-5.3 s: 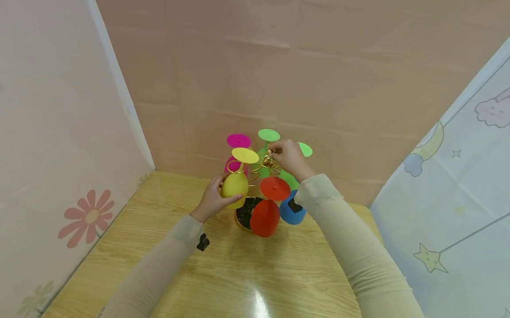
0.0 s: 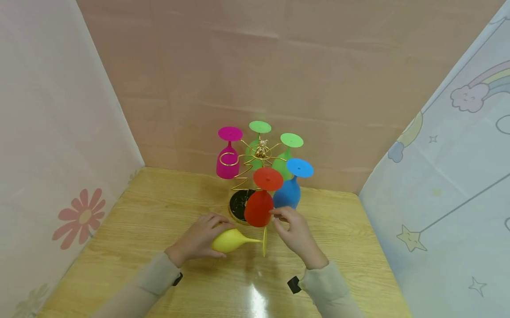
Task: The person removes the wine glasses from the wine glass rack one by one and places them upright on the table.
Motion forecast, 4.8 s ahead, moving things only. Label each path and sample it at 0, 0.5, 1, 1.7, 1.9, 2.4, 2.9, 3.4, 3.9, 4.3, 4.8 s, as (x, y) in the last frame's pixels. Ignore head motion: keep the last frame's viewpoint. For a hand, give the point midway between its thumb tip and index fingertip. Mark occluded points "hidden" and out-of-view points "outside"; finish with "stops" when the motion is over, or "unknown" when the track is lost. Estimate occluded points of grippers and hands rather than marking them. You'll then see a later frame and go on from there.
yellow plastic wine glass: (236, 240) (239, 240) (241, 238) (242, 239) (242, 239) (244, 240) (246, 240) (254, 235) (287, 224) (316, 211) (323, 202)
left hand: (233, 245) (239, 246) (241, 245) (242, 245) (242, 245) (247, 246) (244, 237) (235, 195) (247, 154) (262, 141) (269, 140)
right hand: (274, 219) (260, 235) (259, 244) (259, 244) (260, 244) (263, 244) (263, 246) (268, 243) (289, 238) (306, 221) (316, 212)

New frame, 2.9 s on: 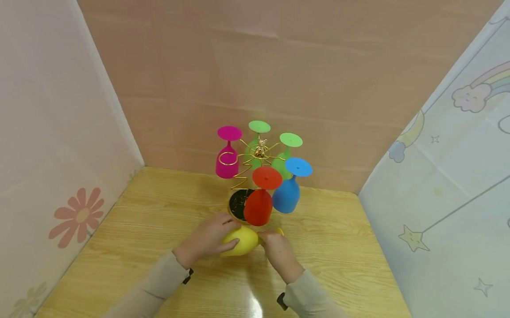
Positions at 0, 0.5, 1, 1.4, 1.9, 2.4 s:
yellow plastic wine glass: (245, 240) (253, 235) (287, 224) (315, 211) (322, 202) (325, 203)
left hand: (243, 237) (234, 195) (246, 154) (261, 141) (268, 140) (270, 142)
right hand: (261, 246) (267, 243) (288, 238) (305, 221) (315, 212) (320, 212)

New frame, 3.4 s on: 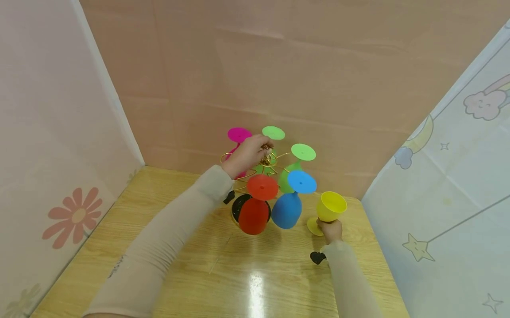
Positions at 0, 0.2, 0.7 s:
red plastic wine glass: (257, 207) (252, 208) (245, 209)

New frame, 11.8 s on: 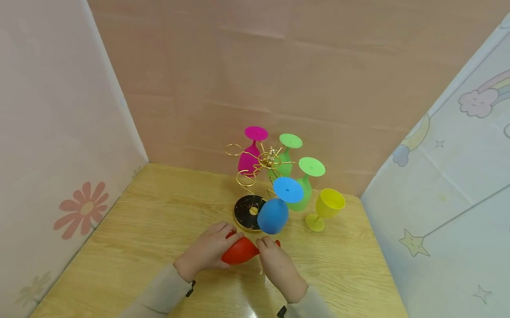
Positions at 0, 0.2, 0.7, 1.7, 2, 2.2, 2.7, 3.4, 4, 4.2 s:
red plastic wine glass: (245, 250) (246, 248) (248, 250) (259, 257) (261, 256) (262, 258) (289, 253) (314, 233) (317, 229) (319, 228)
left hand: (240, 257) (242, 255) (245, 257) (257, 262) (258, 253) (253, 240) (235, 187) (260, 154) (277, 150) (280, 152)
right hand: (264, 253) (265, 254) (267, 253) (273, 264) (275, 265) (277, 267) (294, 264) (311, 241) (312, 236) (314, 236)

